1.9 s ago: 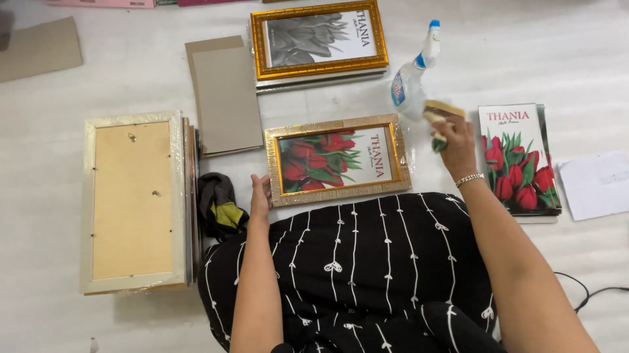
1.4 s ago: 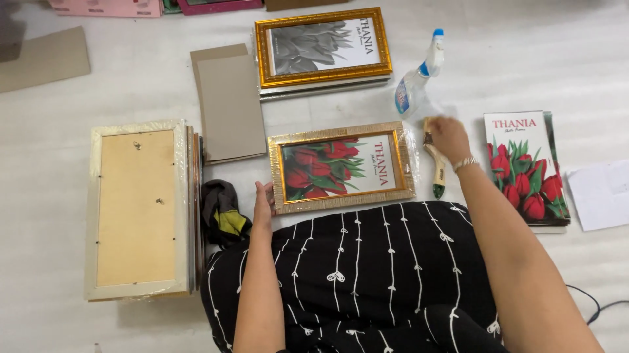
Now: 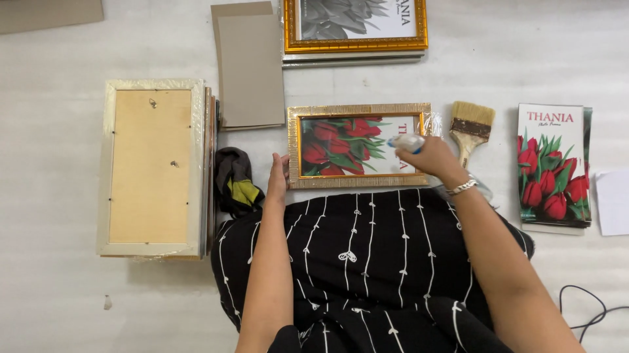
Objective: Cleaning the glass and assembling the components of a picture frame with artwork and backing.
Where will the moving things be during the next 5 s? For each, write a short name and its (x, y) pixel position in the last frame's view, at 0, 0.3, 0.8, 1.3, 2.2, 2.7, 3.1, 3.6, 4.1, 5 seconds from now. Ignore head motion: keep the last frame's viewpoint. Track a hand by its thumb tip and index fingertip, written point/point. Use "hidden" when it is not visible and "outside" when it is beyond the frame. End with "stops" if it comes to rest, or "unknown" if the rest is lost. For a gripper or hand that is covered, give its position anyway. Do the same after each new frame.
clear spray bottle with blue nozzle: (437, 162) (381, 162) (465, 142) (463, 74) (469, 68) stops
dark grey and yellow cloth: (237, 181) (237, 181) (237, 181) (237, 181) (236, 184) (290, 142) (317, 150) (415, 156) (330, 167) (349, 129)
left hand: (275, 150)/(293, 154) (275, 150)/(293, 154) (277, 152)/(293, 156) (274, 161)/(293, 162) (307, 166)/(296, 165) (309, 167)/(299, 165) (302, 170)/(298, 155) stops
right hand: (396, 155)/(408, 151) (350, 157)/(361, 148) (433, 134)/(454, 133) (466, 63)/(483, 55) (232, 209)/(228, 188) (291, 143)/(307, 140) (313, 167)/(304, 146) (409, 166)/(406, 147) (339, 182)/(320, 167) (355, 142)/(342, 124)

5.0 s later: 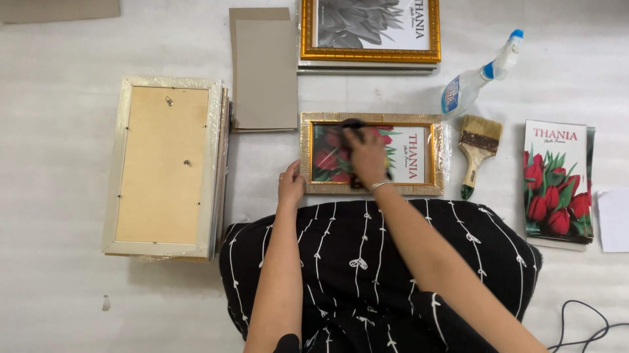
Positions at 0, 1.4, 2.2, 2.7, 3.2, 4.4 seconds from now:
dark grey and yellow cloth: (355, 137) (383, 126) (423, 152) (317, 159) (414, 164) (316, 162)
left hand: (304, 177)/(301, 162) (306, 176)/(301, 163) (306, 176)/(302, 163) (303, 175)/(298, 163) (294, 168)/(270, 161) (297, 166)/(266, 163)
right hand: (359, 150)/(346, 132) (375, 143)/(376, 119) (413, 163)/(413, 142) (327, 173)/(309, 157) (407, 178)/(403, 159) (314, 180)/(306, 157)

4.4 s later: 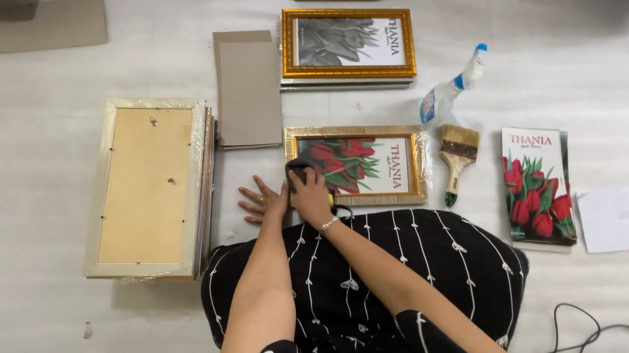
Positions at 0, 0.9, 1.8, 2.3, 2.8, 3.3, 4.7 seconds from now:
dark grey and yellow cloth: (303, 175) (339, 147) (373, 152) (336, 167) (339, 168) (353, 178) (357, 183)
left hand: (285, 180)/(254, 178) (286, 179)/(254, 178) (287, 178)/(254, 176) (286, 179)/(254, 177) (284, 177)/(254, 176) (276, 177)/(252, 176) (273, 186)/(246, 181)
right hand: (302, 192)/(293, 171) (329, 162)/(330, 140) (359, 163)/(362, 144) (345, 183)/(326, 166) (337, 186)/(329, 166) (362, 197)/(345, 177) (353, 203)/(345, 185)

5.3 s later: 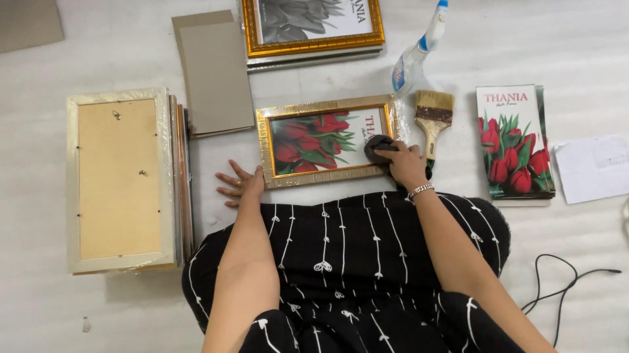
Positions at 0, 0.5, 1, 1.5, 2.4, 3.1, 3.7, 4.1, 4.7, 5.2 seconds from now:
dark grey and yellow cloth: (382, 151) (281, 170) (362, 143) (326, 136) (308, 122) (279, 131) (290, 180) (306, 113) (286, 122) (306, 172)
left hand: (257, 168)/(229, 163) (258, 168)/(230, 164) (259, 170)/(232, 166) (260, 171)/(232, 166) (261, 172)/(234, 167) (263, 173)/(236, 169) (264, 172)/(236, 168) (263, 173)/(236, 168) (261, 170)/(235, 167) (271, 164)/(234, 165)
right hand: (391, 162)/(372, 154) (296, 182)/(279, 173) (356, 163)/(348, 141) (330, 149)/(317, 130) (315, 133)/(301, 113) (285, 140)/(271, 125) (301, 182)/(283, 180) (313, 128)/(295, 111) (295, 131)/(276, 125) (314, 176)/(298, 175)

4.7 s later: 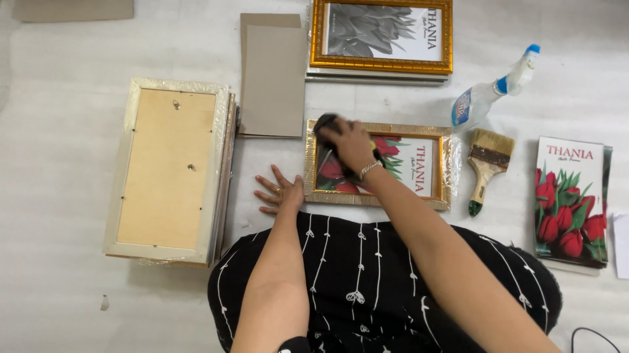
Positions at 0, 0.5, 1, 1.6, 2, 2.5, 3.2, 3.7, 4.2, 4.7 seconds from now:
dark grey and yellow cloth: (331, 132) (343, 186) (371, 157) (407, 130) (412, 175) (428, 157) (436, 132) (423, 167) (382, 186) (385, 138)
left hand: (296, 176)/(271, 168) (309, 172)/(271, 166) stops
right hand: (338, 143)/(320, 134) (351, 192)/(334, 188) (378, 166)/(361, 157) (409, 147)/(398, 125) (415, 188)/(403, 166) (430, 168)/(423, 148) (436, 143)/(428, 123) (431, 175)/(416, 159) (386, 197)/(367, 185) (380, 152)/(370, 132)

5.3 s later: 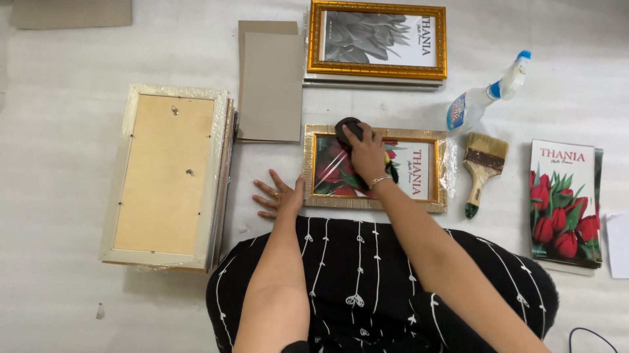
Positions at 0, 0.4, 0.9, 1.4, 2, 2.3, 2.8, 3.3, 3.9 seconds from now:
dark grey and yellow cloth: (352, 133) (322, 199) (321, 136) (343, 162) (365, 188) (392, 131) (385, 171) (396, 182) (424, 142)
right hand: (353, 146)/(339, 130) (327, 209)/(311, 204) (322, 149)/(306, 131) (349, 170)/(329, 161) (373, 193)/(354, 189) (394, 142)/(380, 125) (390, 177)/(374, 169) (403, 189)/(387, 173) (423, 154)/(417, 132)

